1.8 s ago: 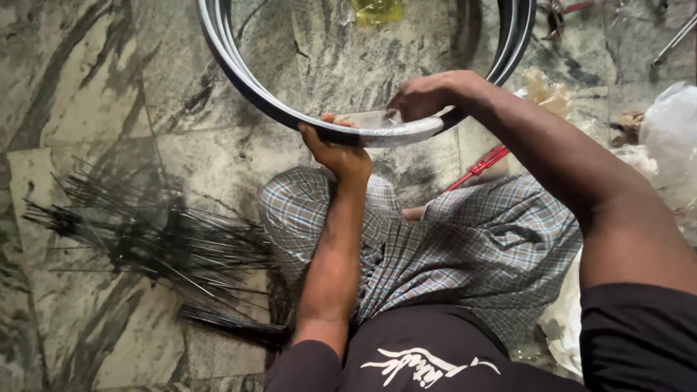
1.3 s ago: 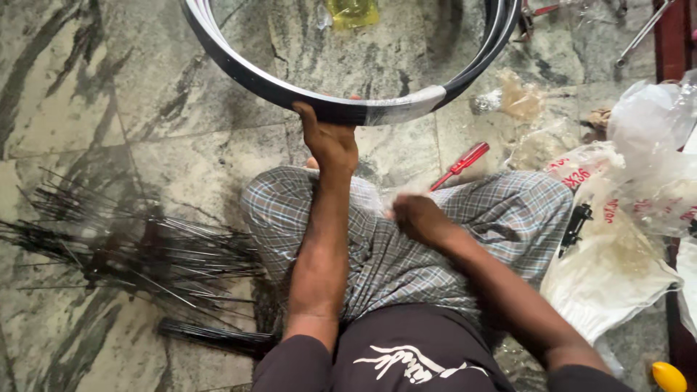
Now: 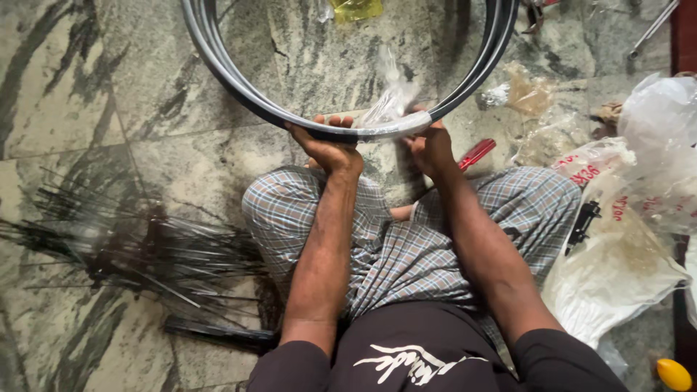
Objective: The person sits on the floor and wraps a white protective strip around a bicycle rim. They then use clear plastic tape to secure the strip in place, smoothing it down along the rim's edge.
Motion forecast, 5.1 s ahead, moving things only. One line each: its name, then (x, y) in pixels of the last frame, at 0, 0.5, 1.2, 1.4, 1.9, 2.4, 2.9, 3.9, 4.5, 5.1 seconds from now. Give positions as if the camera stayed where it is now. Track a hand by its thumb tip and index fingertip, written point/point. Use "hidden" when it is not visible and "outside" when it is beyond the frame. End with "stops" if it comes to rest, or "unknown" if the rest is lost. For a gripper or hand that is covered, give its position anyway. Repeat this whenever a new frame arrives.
bundle of black bicycle rims: (352, 134) (353, 136) (363, 133) (365, 128) (363, 141) (363, 139) (364, 137) (366, 138) (367, 143) (364, 138)
crumpled clear plastic wrap: (390, 98) (384, 84) (463, 181) (421, 205) (398, 88) (412, 92) (414, 94) (419, 227) (416, 76) (415, 104)
right hand: (412, 133)/(419, 109) (401, 83)/(391, 37) (456, 172)/(450, 171) (418, 193)/(424, 191) (411, 80)/(413, 64) (402, 131)/(403, 114) (439, 125)/(419, 127) (427, 204)/(427, 203) (427, 62)/(424, 66) (414, 145)/(407, 115)

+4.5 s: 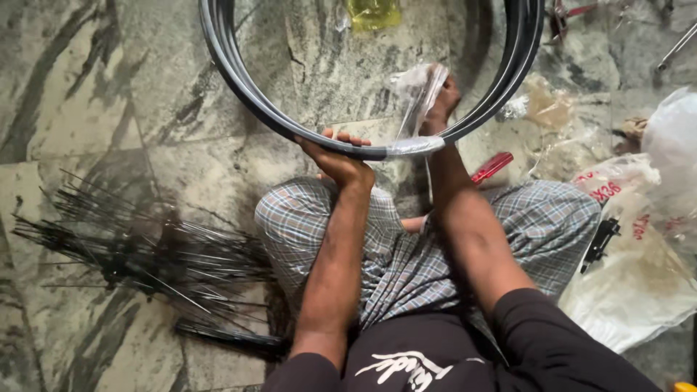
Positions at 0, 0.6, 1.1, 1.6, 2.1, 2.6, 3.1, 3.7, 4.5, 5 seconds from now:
bundle of black bicycle rims: (370, 151) (367, 146) (369, 150) (374, 148) (371, 151) (370, 158) (377, 150) (387, 131) (383, 131) (385, 150)
crumpled clear plastic wrap: (419, 85) (418, 113) (410, 125) (406, 119) (459, 211) (418, 142) (434, 43) (416, 202) stops
left hand: (294, 142)/(328, 132) (295, 138)/(327, 132) (296, 143)/(329, 131) (300, 137)/(330, 129) (297, 136)/(331, 130) (292, 138)/(328, 133) (296, 136)/(331, 127) (328, 120)/(344, 105) (322, 120)/(339, 106) (319, 133)/(342, 123)
right hand: (430, 71)/(427, 74) (417, 154)/(410, 123) (440, 99)/(436, 88) (409, 117)/(410, 114) (464, 217)/(452, 211) (424, 137)/(418, 132) (425, 55)/(442, 48) (437, 165)/(443, 152) (425, 131)/(424, 129) (411, 118)/(409, 117)

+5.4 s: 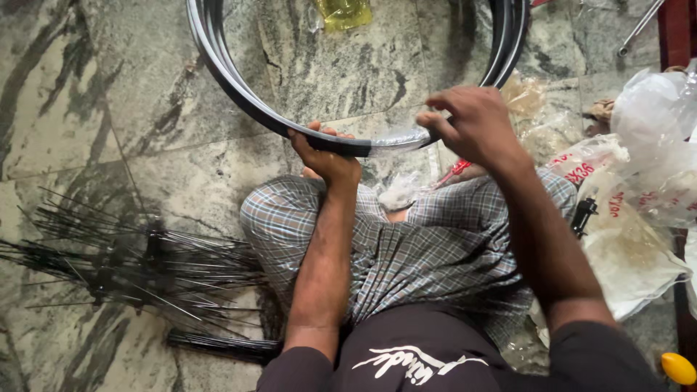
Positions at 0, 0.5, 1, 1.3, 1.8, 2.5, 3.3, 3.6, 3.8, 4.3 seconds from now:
right hand: (422, 119)/(427, 121) (412, 104)/(399, 93) (376, 130)/(366, 114) (409, 102)/(403, 104) (405, 188)/(432, 158) (397, 186)/(396, 182) (422, 199)/(406, 194) (372, 119)/(378, 116) (362, 125)/(356, 108) (402, 191)/(399, 183)

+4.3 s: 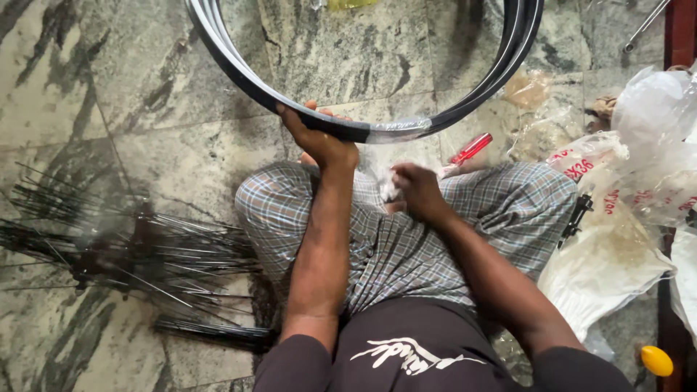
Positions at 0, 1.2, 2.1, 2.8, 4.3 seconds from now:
bundle of black bicycle rims: (357, 131) (355, 134) (355, 128) (361, 132) (369, 139)
crumpled clear plastic wrap: (394, 183) (421, 17) stops
clear plastic film strip: hidden (394, 133) (400, 180) (406, 85) (406, 168)
left hand: (278, 112)/(310, 107) (274, 112)/(309, 106) (279, 113)/(295, 102) (277, 113)/(312, 108) (285, 114)/(316, 107)
right hand: (397, 179)/(394, 171) (367, 109)/(369, 111) (427, 176)/(428, 172) (407, 60)/(427, 44) (396, 111)/(383, 108)

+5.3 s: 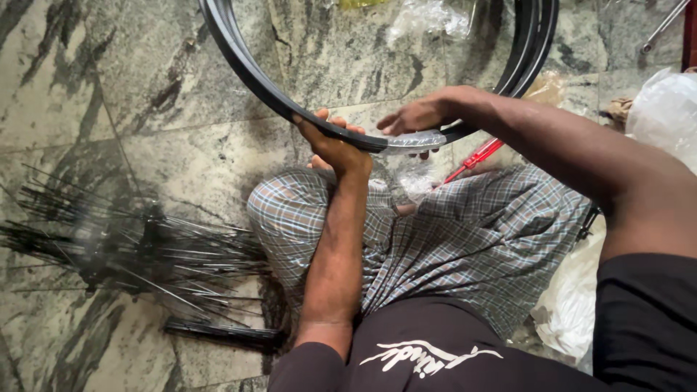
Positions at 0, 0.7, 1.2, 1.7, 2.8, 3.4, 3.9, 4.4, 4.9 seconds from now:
bundle of black bicycle rims: (377, 144) (386, 146) (387, 142) (396, 146) (391, 130) (392, 146) (385, 145) (395, 142) (393, 151)
clear plastic film strip: (414, 174) (411, 176) (410, 172) (408, 171) (413, 176) (439, 90) (430, 123) (405, 221) (419, 74)
left hand: (294, 124)/(324, 115) (303, 122)/(333, 114) (304, 120)/(335, 114) (311, 116)/(336, 108) (295, 82)/(305, 63) (302, 109)/(336, 104) (301, 114)/(332, 108) (307, 106)/(340, 103) (301, 112)/(337, 108)
right hand: (383, 139)/(380, 142) (386, 138)/(396, 155) (381, 122)/(388, 128) (392, 155)/(392, 161) (441, 97)/(441, 95) (421, 226)/(407, 214) (426, 101)/(408, 91) (432, 200)/(432, 211) (397, 93)/(401, 79)

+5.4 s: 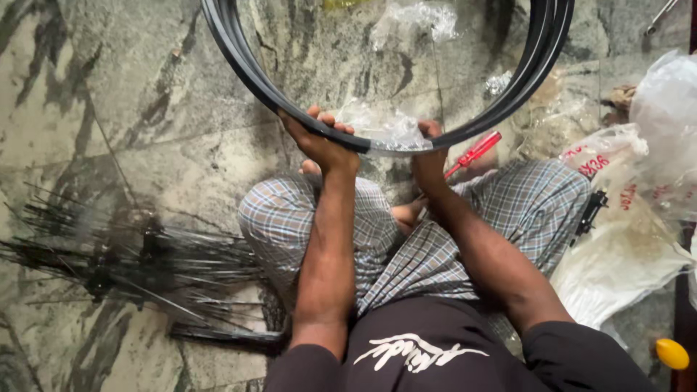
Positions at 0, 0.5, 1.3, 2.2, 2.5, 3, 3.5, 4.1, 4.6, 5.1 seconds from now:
bundle of black bicycle rims: (368, 146) (373, 149) (382, 156) (389, 167) (377, 165) (384, 154) (399, 160) (397, 150) (405, 136) (414, 159)
clear plastic film strip: (381, 123) (391, 159) (409, 181) (387, 215) (390, 105) (366, 73) (383, 91) (359, 153) (361, 179) (358, 145)
left hand: (280, 119)/(316, 110) (279, 121)/(314, 113) (289, 131)/(317, 120) (288, 125)/(306, 114) (271, 121)/(302, 117) (302, 130)/(264, 108) (381, 103)/(375, 82) (377, 185)/(369, 173) (367, 209)/(365, 200) (368, 135)/(363, 130)
right hand: (415, 132)/(417, 124) (479, 187)/(474, 168) (401, 172)/(389, 169) (404, 206)/(398, 210) (406, 90)/(399, 92) (402, 69)/(389, 65) (398, 85)/(387, 79) (377, 81)/(363, 91) (375, 89)/(356, 102) (371, 135)/(356, 108)

